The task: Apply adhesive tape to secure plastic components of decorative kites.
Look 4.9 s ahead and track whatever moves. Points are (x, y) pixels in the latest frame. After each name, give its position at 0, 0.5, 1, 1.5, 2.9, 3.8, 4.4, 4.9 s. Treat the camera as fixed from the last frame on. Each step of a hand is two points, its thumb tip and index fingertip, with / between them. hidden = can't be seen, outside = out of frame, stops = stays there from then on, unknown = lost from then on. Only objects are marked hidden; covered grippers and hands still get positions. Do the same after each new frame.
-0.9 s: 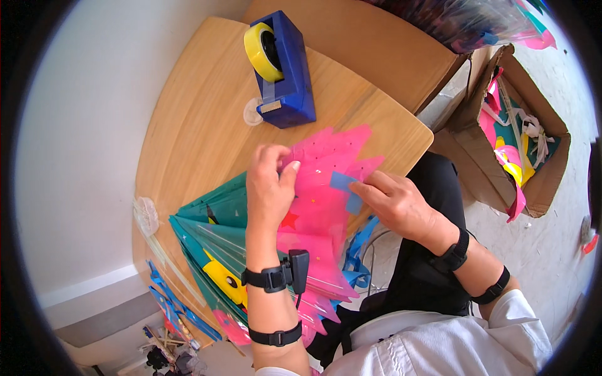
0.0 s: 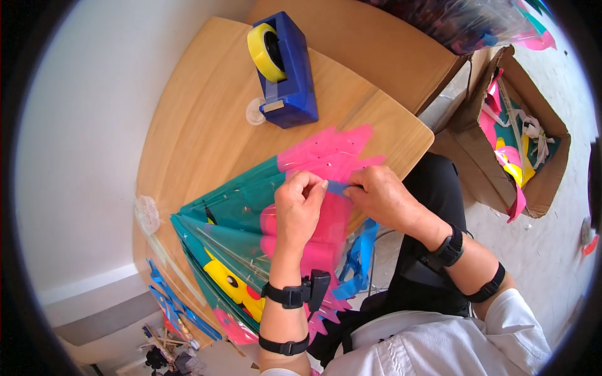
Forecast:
teal and pink plastic kite sheet: (273, 205) (273, 205) (273, 205) (273, 205) (273, 205) (273, 205) (276, 211) (261, 251)
blue plastic ribbon: (338, 188) (335, 182) (334, 180) (330, 178) (330, 177) (330, 178) (332, 199) (340, 290)
piece of clear adhesive tape: hidden hidden hidden hidden (288, 120) (327, 173) hidden hidden
left hand: (322, 184)/(321, 181) (320, 178)/(318, 180) (325, 176)/(317, 181) (303, 165)/(299, 166) (282, 122)/(287, 124) (321, 171)/(315, 165) (307, 197)/(307, 187) (325, 271)/(318, 266)
right hand: (350, 192)/(358, 192) (344, 186)/(349, 181) (353, 197)/(343, 178) (353, 199)/(346, 182) (351, 199)/(347, 183) (351, 200)/(344, 181) (354, 205)/(357, 198) (364, 178)/(351, 199)

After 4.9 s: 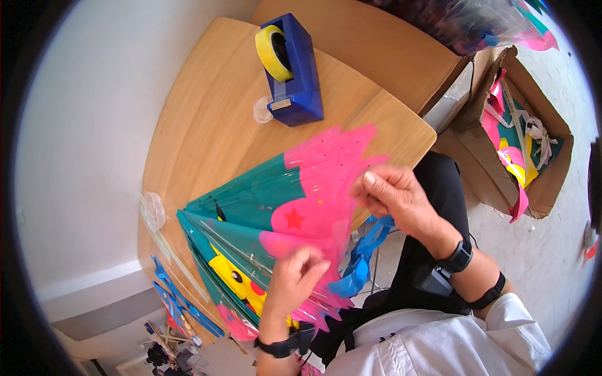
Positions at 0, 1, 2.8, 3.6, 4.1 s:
blue plastic ribbon: hidden (359, 190) (355, 191) (348, 197) (351, 185)
left hand: (328, 267)/(321, 262) (253, 137)/(256, 115) (336, 192)/(334, 196) (336, 192)/(335, 198) (319, 201)/(319, 188)
right hand: (366, 175)/(354, 195) (359, 196)/(353, 210) (362, 199)/(359, 192) (368, 206)/(361, 198) (368, 193)/(366, 185)

